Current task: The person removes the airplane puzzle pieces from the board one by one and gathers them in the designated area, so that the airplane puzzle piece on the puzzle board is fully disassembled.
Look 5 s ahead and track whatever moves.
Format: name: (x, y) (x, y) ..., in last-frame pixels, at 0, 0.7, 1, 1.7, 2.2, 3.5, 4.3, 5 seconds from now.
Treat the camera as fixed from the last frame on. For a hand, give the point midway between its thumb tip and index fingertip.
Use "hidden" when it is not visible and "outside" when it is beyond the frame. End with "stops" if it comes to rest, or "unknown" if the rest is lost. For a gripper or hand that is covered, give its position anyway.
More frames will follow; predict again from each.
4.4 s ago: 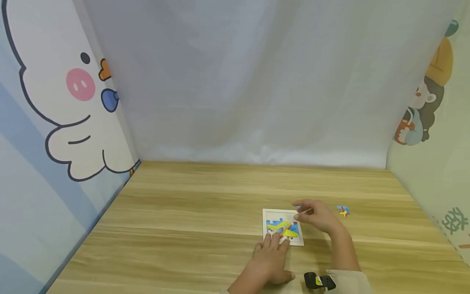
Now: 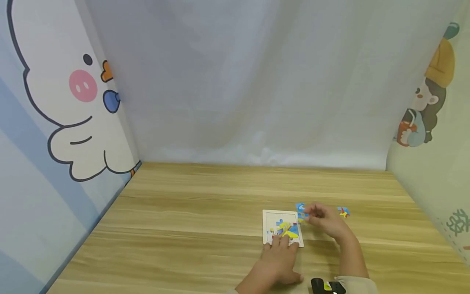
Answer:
right hand: (298, 212) (303, 213) (301, 214) (302, 215) (304, 213) (278, 218) (276, 221) (277, 215)

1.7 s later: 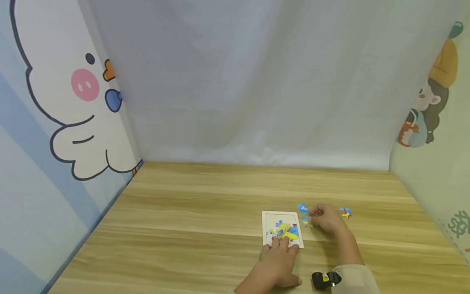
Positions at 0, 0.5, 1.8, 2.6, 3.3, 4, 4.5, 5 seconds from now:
yellow and blue airplane body puzzle piece: (282, 228) (282, 228) (282, 228) (282, 227) (283, 223) (290, 224) (307, 218) (319, 223)
right hand: (303, 214) (305, 213) (279, 218) (278, 221) (278, 214) (285, 214) (302, 211) (313, 213)

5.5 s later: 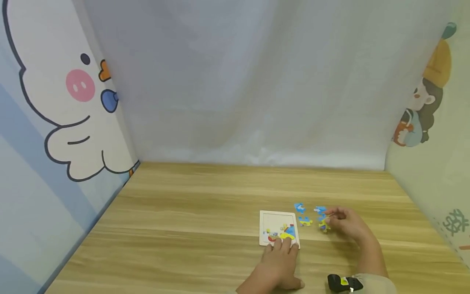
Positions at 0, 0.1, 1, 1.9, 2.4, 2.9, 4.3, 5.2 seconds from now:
right hand: (316, 213) (317, 215) (319, 215) (317, 213) (308, 212) (295, 215) (285, 225) (287, 223)

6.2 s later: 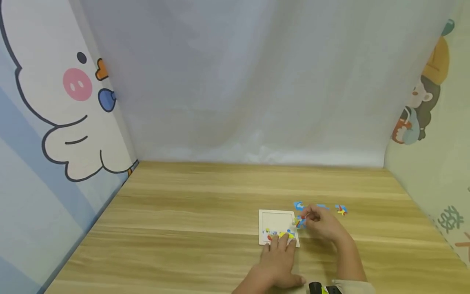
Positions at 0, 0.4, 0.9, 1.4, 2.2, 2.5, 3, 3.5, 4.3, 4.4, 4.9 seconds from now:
blue, yellow and red puzzle piece: (299, 222) (311, 221) (327, 221) (335, 221) (345, 222) stops
right hand: (297, 215) (306, 214) (320, 214) (328, 213) (340, 217) (340, 216) (335, 218) (322, 216) (298, 212) (296, 212) (279, 213)

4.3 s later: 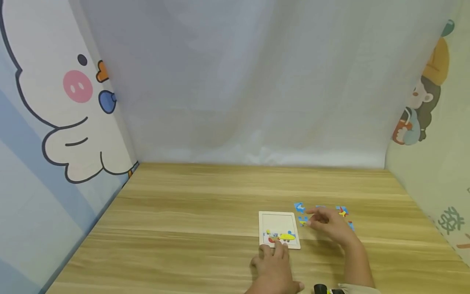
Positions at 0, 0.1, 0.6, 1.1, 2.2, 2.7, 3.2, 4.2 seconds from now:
white puzzle piece with red airplane nose: (269, 238) (269, 238) (269, 238) (269, 238) (268, 236) (267, 233) (270, 226) (296, 232)
right hand: (299, 213) (297, 214) (279, 215) (267, 221) (264, 227) (264, 223) (267, 215) (291, 221)

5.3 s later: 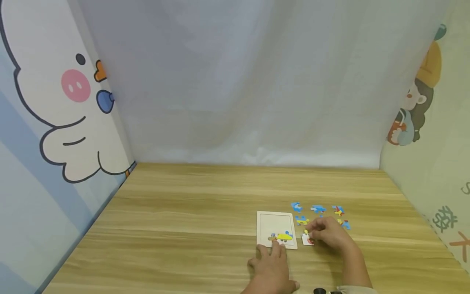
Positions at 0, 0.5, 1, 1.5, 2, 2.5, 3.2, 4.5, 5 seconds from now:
white, yellow and red puzzle piece: (277, 238) (277, 238) (277, 238) (277, 238) (277, 238) (277, 238) (277, 239) (276, 229) (283, 227)
left hand: (285, 258) (285, 258) (285, 258) (293, 258) (296, 260) stops
right hand: (301, 228) (300, 225) (299, 221) (288, 214) (277, 216) (269, 224) (269, 231) (273, 220) (280, 219)

